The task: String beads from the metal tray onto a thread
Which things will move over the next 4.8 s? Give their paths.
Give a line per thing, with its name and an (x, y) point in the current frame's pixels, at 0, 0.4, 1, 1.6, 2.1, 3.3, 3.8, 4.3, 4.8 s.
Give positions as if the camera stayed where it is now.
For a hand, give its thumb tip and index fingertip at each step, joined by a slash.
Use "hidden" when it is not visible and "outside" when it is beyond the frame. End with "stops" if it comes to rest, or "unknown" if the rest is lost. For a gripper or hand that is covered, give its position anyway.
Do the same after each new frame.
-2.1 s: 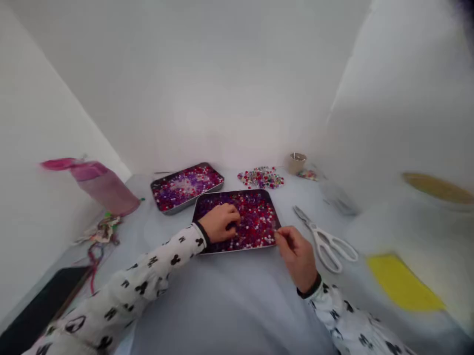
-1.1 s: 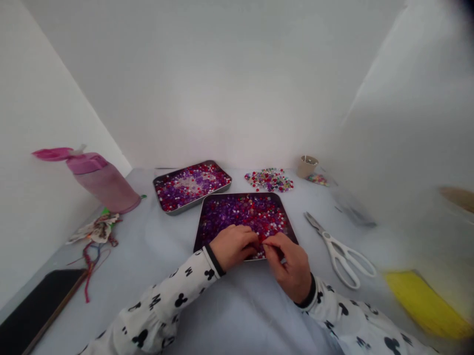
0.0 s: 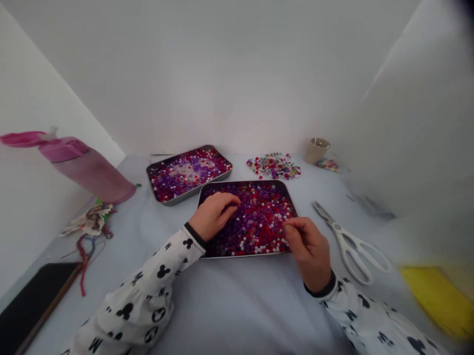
thin beading thread: (283, 224) (273, 229) (270, 230) (268, 232) (264, 233) (266, 226) (272, 224) (278, 223) (270, 224)
small bead: hidden (264, 218) (264, 225) (265, 228) hidden hidden hidden hidden hidden
left hand: (237, 208)/(241, 206) (259, 220)/(265, 220) (264, 230)/(263, 226) (265, 234)/(262, 228) (266, 234)/(267, 237) (260, 221)/(259, 223) outside/(278, 346) (210, 307)/(204, 328) (173, 230)/(175, 229)
right hand: (289, 228)/(285, 229) (279, 233)/(277, 238) (278, 236)/(271, 240) (275, 238)/(270, 242) (272, 241)/(262, 227) (273, 232)/(266, 232) (279, 226)/(272, 225) (284, 223)/(280, 222) (285, 225)/(279, 224)

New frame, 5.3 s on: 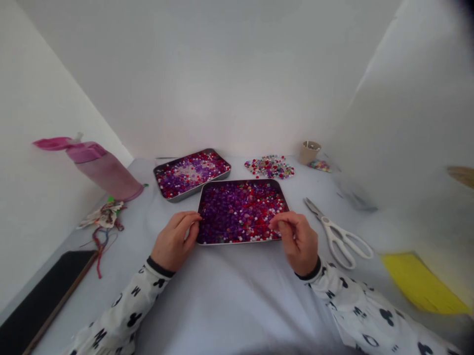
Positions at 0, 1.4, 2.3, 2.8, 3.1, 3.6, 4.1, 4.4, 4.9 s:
thin beading thread: (267, 223) (279, 210) (280, 212) (281, 213) (282, 213) (281, 213) (281, 211) stops
left hand: (198, 225)/(203, 220) (199, 230)/(204, 228) (235, 233)/(244, 228) (238, 211)/(242, 212) (248, 215)/(250, 213) (250, 234)/(249, 238) (250, 211)/(254, 211) (243, 196)/(251, 197) (227, 231)/(233, 228)
right hand: (281, 224)/(275, 221) (286, 213)/(280, 210) (284, 216)/(280, 217) (285, 217)/(281, 219) (286, 217)/(282, 215) (286, 216)/(282, 219) (284, 216)/(280, 214) (285, 216)/(281, 214) (284, 211)/(281, 211)

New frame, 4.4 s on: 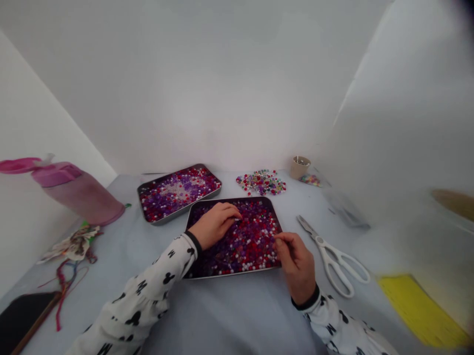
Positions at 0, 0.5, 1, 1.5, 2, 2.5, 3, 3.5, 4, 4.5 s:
left hand: (235, 219)/(243, 220) (217, 260)/(225, 256) (227, 228)/(230, 231) (231, 231)/(236, 233) (239, 238)/(240, 238) (231, 224)/(235, 225) (230, 222)/(234, 223) (243, 244)/(245, 245) (240, 248)/(242, 247) (242, 245)/(247, 247)
right hand: (280, 242)/(275, 240) (279, 237)/(275, 236) (278, 236)/(275, 232) (278, 236)/(275, 237) (279, 237)/(275, 238) (279, 237)/(275, 237) (276, 239)/(274, 240) (275, 240)/(272, 239) (273, 240)/(269, 239) (270, 241)/(266, 241)

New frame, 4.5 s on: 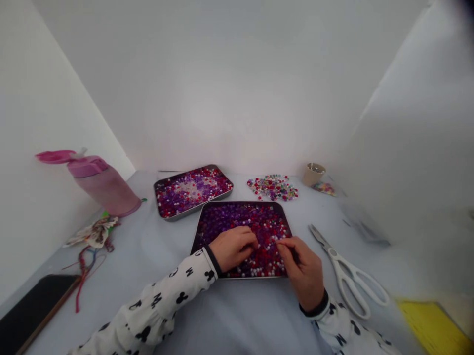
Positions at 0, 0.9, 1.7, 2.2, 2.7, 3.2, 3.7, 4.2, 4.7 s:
thin beading thread: (277, 242) (276, 242) (268, 247) (268, 249) (267, 250) (266, 256) (262, 257) (262, 257) (265, 247)
left hand: (252, 248)/(257, 251) (273, 206)/(272, 208) (260, 247)/(261, 247) (261, 248)/(261, 247) (261, 250)/(262, 249) (262, 255)/(264, 254) (263, 256)/(256, 256) (258, 260)/(256, 264) (254, 248)/(250, 252)
right hand: (282, 247)/(277, 247) (282, 247)/(277, 247) (276, 252)/(271, 256) (275, 254)/(269, 258) (273, 255)/(267, 259) (272, 258)/(267, 263) (271, 261)/(265, 262) (270, 263)/(265, 258) (280, 255)/(271, 249)

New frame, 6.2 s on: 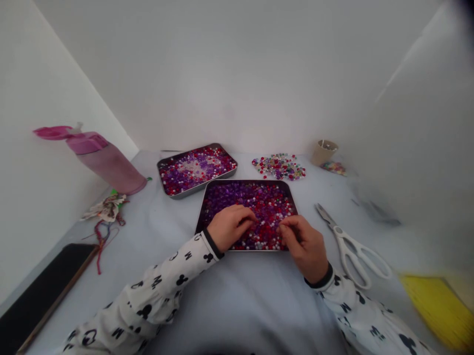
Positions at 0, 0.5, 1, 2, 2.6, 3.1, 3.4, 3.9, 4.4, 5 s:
thin beading thread: (279, 223) (275, 224) (273, 227) (272, 229) (267, 234) (267, 231) (267, 232) (268, 224) (266, 230) (274, 228)
small bead: hidden (259, 218) (264, 223) (265, 227) (265, 231) hidden hidden hidden hidden hidden
left hand: (253, 221)/(258, 222) (258, 223)/(262, 223) (263, 225)/(262, 222) (264, 229)/(263, 225) (264, 232)/(263, 233) (262, 228)/(254, 237) (263, 231)/(254, 238) (257, 220)/(251, 231) (262, 228)/(254, 236) (237, 202)/(234, 211)
right hand: (283, 229)/(281, 228) (281, 229)/(277, 230) (279, 230)/(276, 235) (277, 232)/(275, 237) (272, 235)/(269, 238) (274, 238)/(270, 235) (272, 239)/(270, 235) (280, 235)/(271, 229) (274, 236)/(267, 234) (282, 232)/(276, 231)

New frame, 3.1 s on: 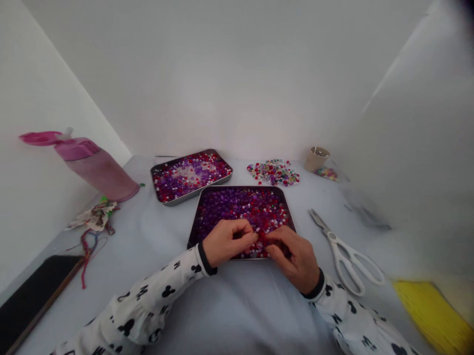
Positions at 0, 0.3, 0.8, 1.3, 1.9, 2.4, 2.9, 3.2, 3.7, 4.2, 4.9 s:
thin beading thread: (262, 240) (262, 241) (263, 232) (261, 238) (270, 236) (271, 235) (274, 231) (274, 231) (273, 232) (273, 233) (269, 232)
left hand: (257, 236)/(249, 246) (258, 239)/(249, 247) (252, 228)/(246, 239) (257, 236)/(249, 245) (232, 209)/(229, 219) (213, 234)/(220, 210) (233, 223)/(238, 208) (246, 222)/(257, 203) (225, 202)/(239, 197) (232, 224)/(235, 223) (262, 230)/(262, 230)
right hand: (269, 246)/(266, 243) (268, 248)/(265, 244) (275, 244)/(266, 237) (269, 244)/(262, 242) (277, 241)/(271, 239) (278, 239)/(272, 239) (279, 236)/(275, 235) (279, 237)/(275, 236) (279, 237)/(275, 236) (279, 239)/(275, 236) (276, 237)/(270, 237)

